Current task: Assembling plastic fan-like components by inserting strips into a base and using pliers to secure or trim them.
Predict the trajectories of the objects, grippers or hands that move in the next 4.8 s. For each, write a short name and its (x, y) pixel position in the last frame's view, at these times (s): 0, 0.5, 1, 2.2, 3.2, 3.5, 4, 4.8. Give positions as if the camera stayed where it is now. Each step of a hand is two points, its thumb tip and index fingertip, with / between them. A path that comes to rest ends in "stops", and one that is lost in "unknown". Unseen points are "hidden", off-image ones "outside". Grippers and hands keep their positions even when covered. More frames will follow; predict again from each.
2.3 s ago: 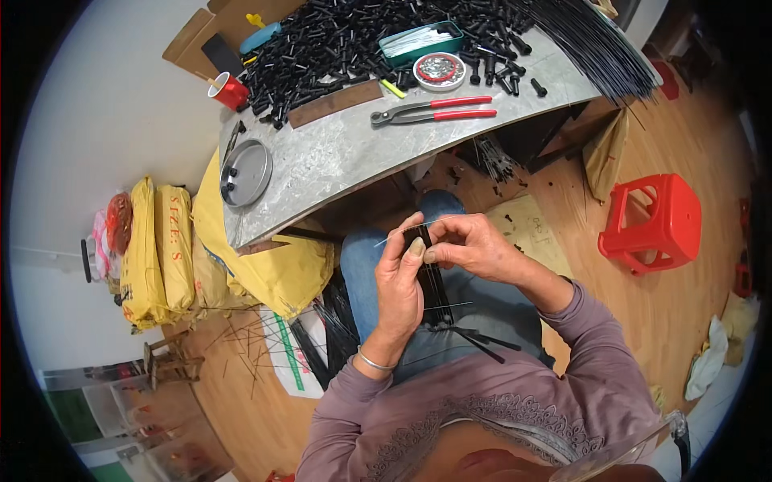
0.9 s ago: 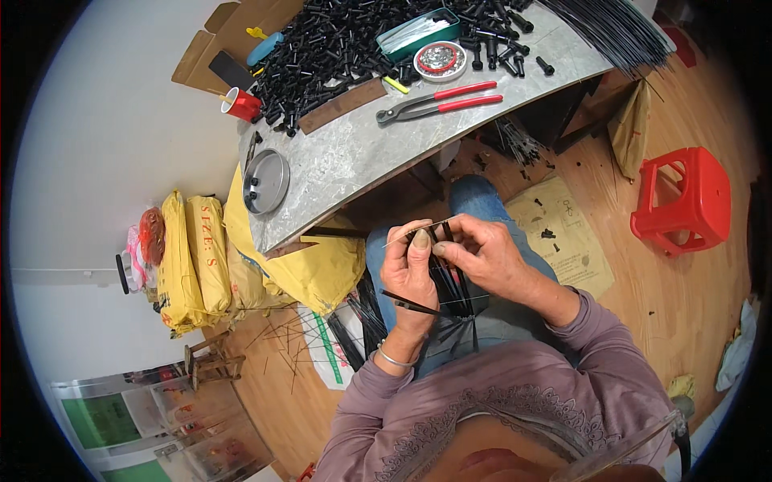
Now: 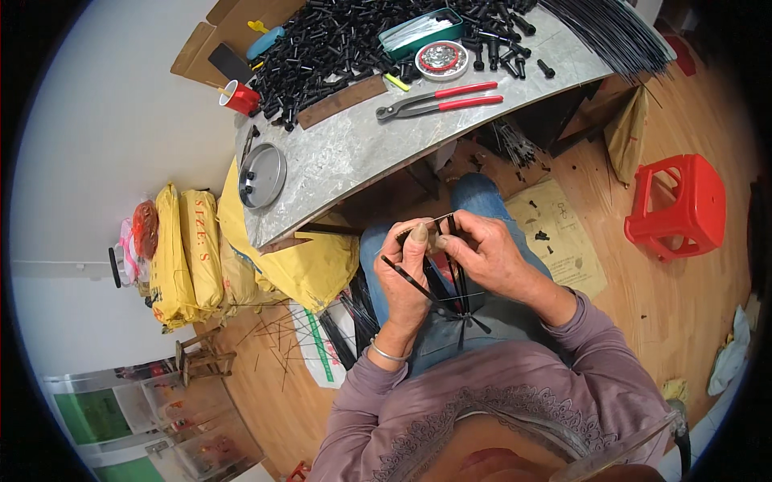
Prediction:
left hand: (420, 227)/(426, 218) (408, 231)/(414, 221) (405, 231)/(411, 220) (399, 228)/(404, 219) (404, 230)/(411, 218) (411, 231)/(417, 213) (407, 229)/(404, 208) (412, 232)/(412, 214)
right hand: (444, 242)/(454, 237) (449, 236)/(447, 225) (442, 237)/(445, 224) (445, 237)/(446, 226) (439, 241)/(443, 230) (435, 245)/(435, 235) (437, 244)/(446, 245) (439, 239)/(449, 244)

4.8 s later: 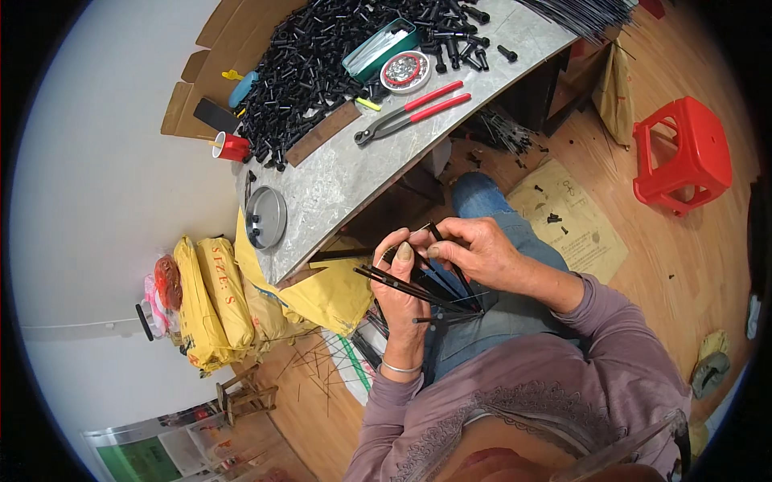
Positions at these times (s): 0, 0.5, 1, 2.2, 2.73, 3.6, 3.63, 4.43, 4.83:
left hand: (405, 248)/(403, 230) (404, 247)/(403, 231) (405, 247)/(405, 230) (408, 248)/(410, 231) (408, 251)/(405, 233) (405, 251)/(407, 236) (405, 252)/(406, 237) (413, 249)/(414, 226) (403, 252)/(425, 222)
right hand: (432, 249)/(444, 252) (433, 248)/(444, 253) (434, 248)/(444, 252) (434, 256)/(445, 258) (436, 246)/(441, 254) (428, 254)/(437, 252) (426, 255)/(436, 252) (436, 252)/(441, 257) (434, 265)/(427, 260)

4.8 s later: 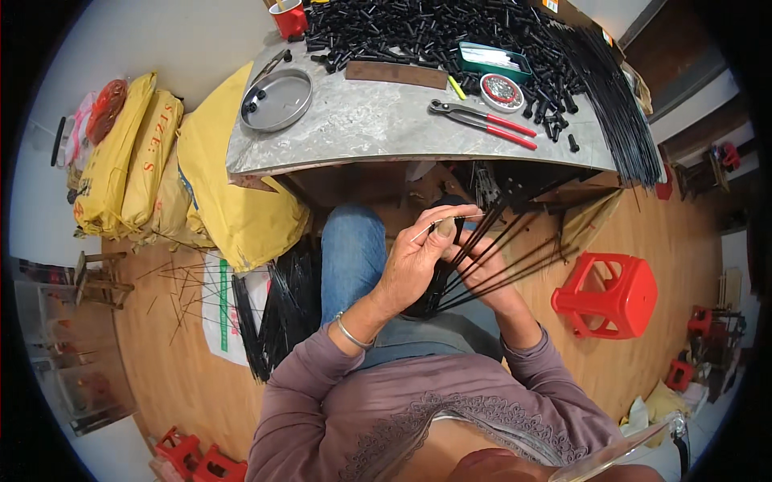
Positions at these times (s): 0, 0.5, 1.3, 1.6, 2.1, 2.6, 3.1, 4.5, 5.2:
black folding rib assembly with wires: (449, 268) (437, 280) (432, 271) (431, 265) (440, 266) (442, 265) (448, 268) (441, 262) (452, 229)
left hand: (451, 224)/(471, 212) (452, 249)/(468, 238) (454, 211)/(457, 215) (450, 200)/(453, 205) (422, 190)/(460, 207) (458, 220)/(460, 198) (456, 215)/(461, 199) (440, 211)/(452, 192) (350, 4)/(348, 2)
right hand: (443, 252)/(435, 244) (428, 263)/(426, 244) (448, 280)/(445, 274) (448, 295)/(448, 292) (475, 208)/(482, 205) (475, 203)/(477, 197) (486, 211)/(483, 202) (432, 223)/(419, 220) (441, 202)/(427, 200)

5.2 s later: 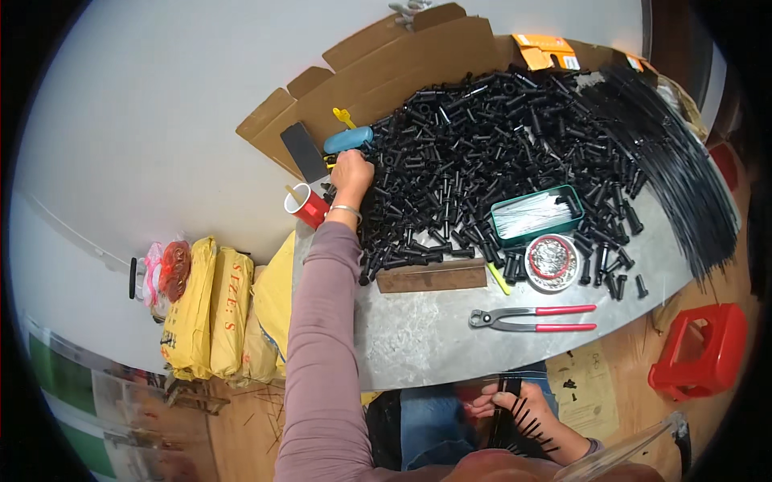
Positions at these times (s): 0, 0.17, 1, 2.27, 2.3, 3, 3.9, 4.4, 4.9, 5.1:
black folding rib assembly with wires: (507, 419) (504, 416) (500, 428) (472, 480) stops
left hand: (365, 164)/(363, 159) (369, 162)/(367, 156) (389, 172)/(381, 167) (449, 416)/(458, 401) (449, 415)/(458, 400) (459, 408)/(464, 392) stops
right hand: (496, 396)/(484, 392) (494, 393)/(481, 390) (490, 402)/(478, 399) (470, 440)/(464, 427) (470, 441)/(464, 428) (474, 443)/(465, 431) (477, 439)/(470, 427) stops

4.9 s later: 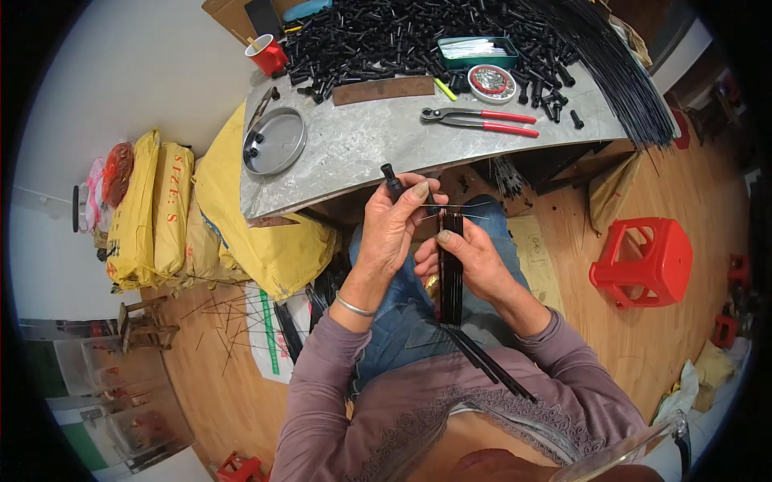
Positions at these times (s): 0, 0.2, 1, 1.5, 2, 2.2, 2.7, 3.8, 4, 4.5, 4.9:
black folding rib assembly with wires: (451, 289) (451, 289) (450, 289) (450, 290) (452, 290) (453, 291) (448, 271) (431, 278) (416, 289) (428, 296) (436, 288)
black plastic tip cap: (392, 182) (393, 181) (394, 182) (392, 180) hidden hidden hidden (351, 250) (356, 246) (364, 234) (369, 233)
left hand: (420, 186)/(422, 180) (421, 187)/(420, 181) (425, 187)/(424, 182) (424, 190)/(421, 185) (433, 270)/(437, 262) (449, 316)/(455, 303) (433, 310)/(432, 298) (371, 245)/(384, 237) (377, 243)/(379, 222) (400, 234)/(395, 220) (404, 236)/(400, 219)
right hand: (446, 229)/(430, 227) (446, 229)/(430, 226) (445, 228)/(430, 225) (439, 230)/(431, 219) (440, 227)/(432, 213) (439, 227)/(432, 213) (433, 216)/(423, 200) (419, 241)/(409, 223) (406, 250)/(395, 229) (410, 244)/(401, 233) (413, 252)/(405, 257)

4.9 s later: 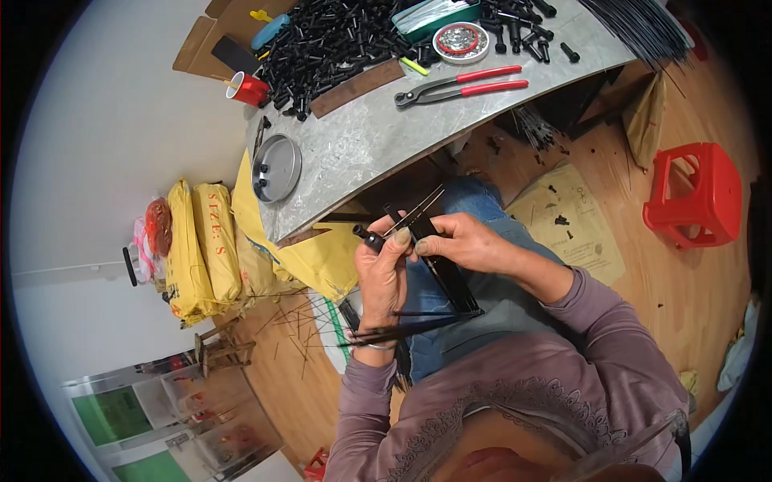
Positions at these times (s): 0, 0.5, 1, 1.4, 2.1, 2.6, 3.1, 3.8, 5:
black folding rib assembly with wires: (448, 277) (451, 284) (447, 284) (442, 289) (435, 287) (434, 289) (437, 288) (433, 289) (441, 280)
black plastic tip cap: (369, 237) (374, 248) (369, 252) (367, 246) (372, 193) (373, 198) (375, 196) (375, 204) (383, 202)
left hand: (403, 232)/(399, 215) (404, 235)/(397, 219) (401, 240)/(397, 224) (379, 231)/(395, 217) (362, 193)/(389, 181) (377, 200)/(385, 183) (385, 200)/(386, 183) (365, 202)/(388, 191) (400, 241)/(396, 211)
right hand: (417, 247)/(413, 251) (416, 252)/(417, 257) (414, 254)/(417, 248) (411, 249)/(407, 228) (405, 244)/(406, 238) (407, 240)/(408, 238) (408, 239)/(408, 235) (406, 240)/(404, 239) (413, 245)/(421, 248)

